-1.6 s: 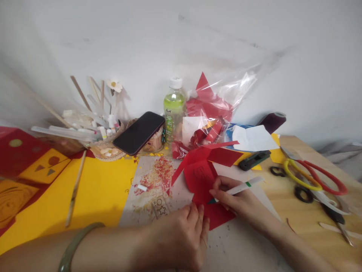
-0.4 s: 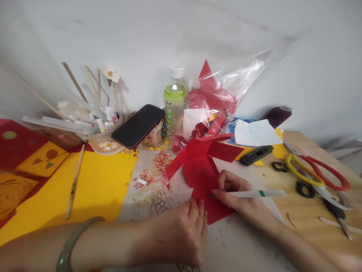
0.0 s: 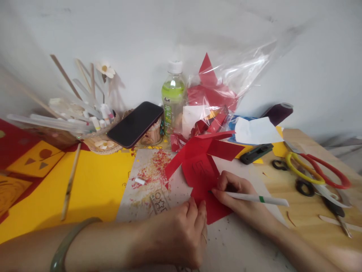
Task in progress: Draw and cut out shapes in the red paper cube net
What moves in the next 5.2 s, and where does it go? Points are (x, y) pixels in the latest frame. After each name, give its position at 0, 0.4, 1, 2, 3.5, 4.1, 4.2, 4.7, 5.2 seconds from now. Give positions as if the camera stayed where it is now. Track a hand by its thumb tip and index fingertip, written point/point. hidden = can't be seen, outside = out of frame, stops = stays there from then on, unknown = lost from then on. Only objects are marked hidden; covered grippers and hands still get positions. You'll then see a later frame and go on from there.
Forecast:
right hand: (213, 188)/(226, 195) (215, 186)/(228, 195) (215, 187)/(229, 198) (214, 187)/(227, 197) (218, 182)/(230, 192) stops

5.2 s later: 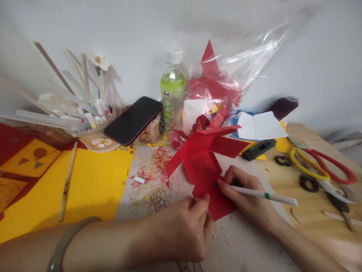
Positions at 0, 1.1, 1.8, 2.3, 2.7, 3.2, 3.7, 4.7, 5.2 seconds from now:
white marker with green tip: (257, 194) (257, 196) (255, 198) (259, 200) (253, 195) (254, 194) (260, 185) (301, 186) (257, 193)
right hand: (219, 179)/(231, 189) (218, 183)/(231, 193) (217, 186)/(231, 196) (215, 187)/(229, 195) (213, 186)/(227, 196) (217, 184)/(231, 195) (219, 174)/(232, 184) (267, 172)/(266, 189) (221, 190)/(239, 193)

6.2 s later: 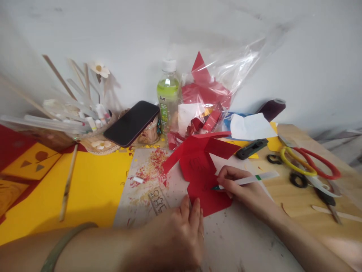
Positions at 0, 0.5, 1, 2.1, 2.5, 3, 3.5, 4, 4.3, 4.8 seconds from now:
white marker with green tip: (247, 181) (246, 195) (244, 197) (239, 202) (252, 191) (250, 197) (250, 194) (251, 197) (251, 204) (257, 195)
right hand: (216, 179)/(223, 187) (213, 188)/(225, 195) (212, 188)/(224, 196) (209, 194)/(220, 202) (218, 183)/(232, 189) (219, 191)/(230, 196) (217, 185)/(230, 193) (219, 189)/(230, 195) (219, 197)/(230, 201) (217, 186)/(232, 195)

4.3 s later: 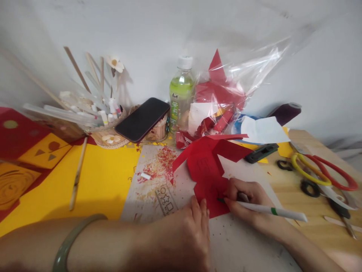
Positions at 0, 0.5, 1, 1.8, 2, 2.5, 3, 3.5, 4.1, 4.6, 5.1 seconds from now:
white marker with green tip: (262, 209) (269, 200) (304, 179) (301, 176) (287, 180) (286, 186) outside outside hidden (187, 209) (127, 155)
small white marker cap: (145, 176) (145, 176) (145, 176) (145, 176) (147, 176) (157, 175) (190, 221) outside outside hidden hidden
left hand: (201, 232)/(207, 215) (202, 233)/(207, 214) (198, 230)/(208, 214) (151, 166)/(151, 176) (143, 172)/(148, 174) (154, 178)/(154, 182) (208, 249)/(191, 224) unknown
right hand: (228, 199)/(239, 205) (226, 188)/(242, 198) (272, 152)/(277, 175) (289, 152)/(288, 179) (273, 159)/(274, 184) (284, 172)/(267, 185) outside unknown

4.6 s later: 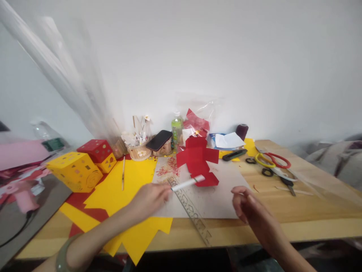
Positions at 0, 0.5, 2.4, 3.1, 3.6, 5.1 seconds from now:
white marker with green tip: (186, 184) (148, 165) (134, 147) stops
black utility knife: (235, 155) (235, 155) (274, 142) (235, 158) (232, 157) (217, 178)
left hand: (168, 191)/(170, 201) (144, 174)/(142, 168) (196, 188)/(200, 187) (196, 191)/(200, 186) (195, 192)/(201, 186) (193, 188)/(196, 187)
right hand: (246, 195)/(232, 194) (228, 187)/(232, 199) (264, 147)/(268, 144) (214, 170)/(218, 168) (215, 159)/(214, 165) (203, 178)/(206, 178)

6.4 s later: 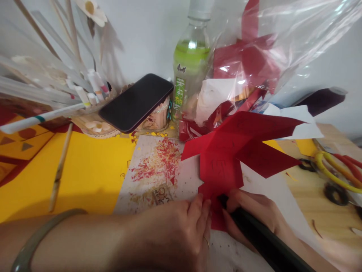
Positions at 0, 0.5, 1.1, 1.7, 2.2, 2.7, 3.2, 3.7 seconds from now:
red paper cube net: (222, 163) (222, 163) (222, 164) (222, 164) (236, 165) (252, 166) stops
black utility knife: (266, 241) (265, 243) (271, 248) (279, 254) (313, 235) (321, 193) (298, 216) (292, 222)
left hand: (205, 237)/(210, 217) (203, 237)/(210, 216) (198, 231)/(210, 216) (200, 229)/(210, 214) unknown
right hand: (228, 209)/(235, 220) (227, 208)/(236, 222) (227, 211)/(236, 220) (229, 213)/(237, 223) (229, 203)/(227, 199) (229, 196)/(237, 195) (226, 196)/(228, 196) (222, 195)/(225, 196)

